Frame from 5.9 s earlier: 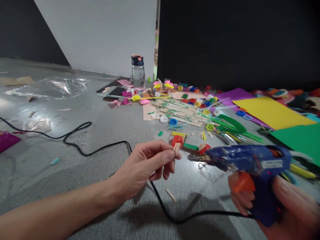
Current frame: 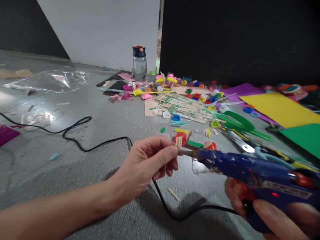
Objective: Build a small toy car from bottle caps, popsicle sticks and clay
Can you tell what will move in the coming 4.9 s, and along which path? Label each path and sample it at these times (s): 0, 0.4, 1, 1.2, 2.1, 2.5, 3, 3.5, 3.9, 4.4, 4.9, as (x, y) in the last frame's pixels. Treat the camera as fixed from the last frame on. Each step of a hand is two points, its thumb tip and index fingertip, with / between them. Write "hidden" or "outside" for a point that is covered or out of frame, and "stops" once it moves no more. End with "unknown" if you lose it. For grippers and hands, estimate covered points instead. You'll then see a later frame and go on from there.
blue hot glue gun: hidden (261, 168) (203, 169) (201, 174) (201, 167) stops
bundle of short wooden sticks: (179, 143) (171, 135) (169, 131) (175, 140) (195, 174) (195, 175) (196, 179) (197, 180) (197, 180) (198, 184) (195, 194)
short wooden stick piece: (173, 193) (173, 193) (173, 193) (173, 193) (201, 189) (200, 187) (203, 185) (201, 186) (201, 187) (200, 191) (197, 201)
left hand: (181, 145)/(177, 159) (171, 137)/(173, 146) (170, 136)/(170, 148) (176, 144)/(174, 159) (199, 179)/(192, 192) (198, 181)/(192, 194) (198, 185)/(194, 197) (200, 186)/(198, 198) (201, 185)/(194, 197) (199, 187)/(199, 194) (201, 190)/(198, 193)

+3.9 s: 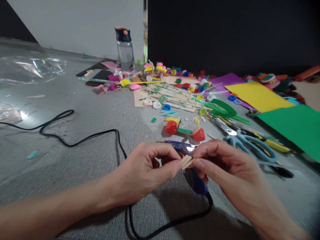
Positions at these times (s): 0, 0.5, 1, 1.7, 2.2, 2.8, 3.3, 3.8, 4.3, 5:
bundle of short wooden sticks: (186, 161) (187, 164) (183, 174) (183, 177) (180, 181) (183, 171) (188, 170) (189, 171) (188, 174) (189, 170)
short wooden stick piece: (188, 165) (188, 169) (185, 178) (184, 180) hidden hidden hidden hidden hidden hidden
left hand: (189, 164)/(183, 176) (187, 166)/(187, 173) (189, 168)/(187, 172) (191, 170)/(185, 172) (181, 148)/(175, 158) (180, 158)/(178, 165) (173, 171)/(176, 174) (189, 180)/(182, 185) (190, 182)/(182, 188) (191, 181)/(184, 182)
right hand: (191, 159)/(192, 160) (191, 159)/(191, 166) (186, 165)/(190, 175) (187, 169)/(189, 180) (182, 172)/(185, 186) (184, 166)/(186, 175) (189, 161)/(191, 171) (192, 162)/(196, 174) (190, 166)/(196, 178) (192, 163)/(198, 175)

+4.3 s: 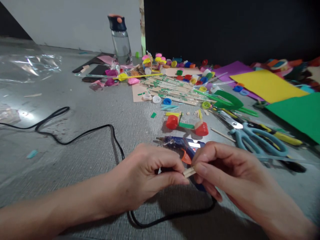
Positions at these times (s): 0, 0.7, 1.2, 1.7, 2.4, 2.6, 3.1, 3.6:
blue hot glue gun: (190, 145) (190, 145) (190, 145) (190, 145) (190, 145) (194, 150) (193, 146) (214, 125)
bundle of short wooden sticks: (189, 172) (190, 167) (190, 163) (184, 161) (169, 142) (168, 136) (158, 130) (147, 124)
left hand: (191, 180)/(182, 187) (192, 180)/(184, 180) (190, 164)/(179, 177) (188, 170)/(185, 175) (175, 145)/(175, 148) (174, 136)/(176, 147) (168, 131)/(173, 136) (155, 122)/(163, 116)
right hand: (191, 164)/(198, 177) (193, 160)/(200, 173) (193, 162)/(192, 163) (190, 160)/(188, 165) (198, 147)/(203, 152) (191, 158)/(207, 165) (195, 157)/(202, 165) (213, 140)/(219, 136)

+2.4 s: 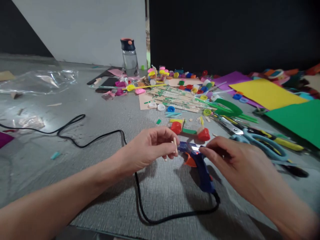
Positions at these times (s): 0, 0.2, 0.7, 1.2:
blue hot glue gun: (197, 155) (198, 153) (197, 149) (215, 130)
bundle of short wooden sticks: (175, 144) (174, 139) (165, 134) (157, 129)
left hand: (181, 146)/(181, 149) (180, 139)/(181, 149) (174, 134)/(178, 139) (163, 127)/(170, 122)
right hand: (201, 150)/(205, 154) (195, 161)/(210, 167) (198, 160)/(206, 168) (214, 143)/(220, 140)

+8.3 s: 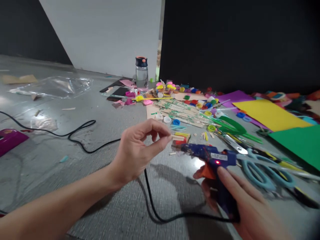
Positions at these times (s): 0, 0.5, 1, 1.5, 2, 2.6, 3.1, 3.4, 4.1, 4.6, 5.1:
blue hot glue gun: (216, 164) (197, 180) (200, 179) stops
bundle of short wooden sticks: (178, 138) (182, 149) (188, 156) (189, 156) (186, 150) (189, 163) (213, 203) (208, 201) (205, 201) (204, 189) (203, 182)
short wooden stick piece: (173, 153) hidden hidden hidden hidden (215, 168) (243, 218) (226, 204) hidden hidden hidden
left hand: (169, 137)/(170, 137) (175, 146)/(175, 149) (184, 152)/(180, 152) (185, 153)/(180, 151) (183, 149)/(178, 148) (187, 160)/(183, 161) (204, 194)/(207, 199) (203, 194)/(205, 199) (199, 194)/(200, 197) (202, 185)/(198, 184) (201, 178)/(200, 177)
right hand: (218, 171)/(198, 178) (205, 186)/(216, 206) (181, 157)/(183, 161) (178, 153)/(180, 158) (177, 151)/(176, 154) (221, 172)/(219, 175) (225, 202)/(223, 214) (217, 198)/(212, 196) (206, 191)/(204, 194) (212, 185)/(208, 186) (208, 189)/(209, 185)

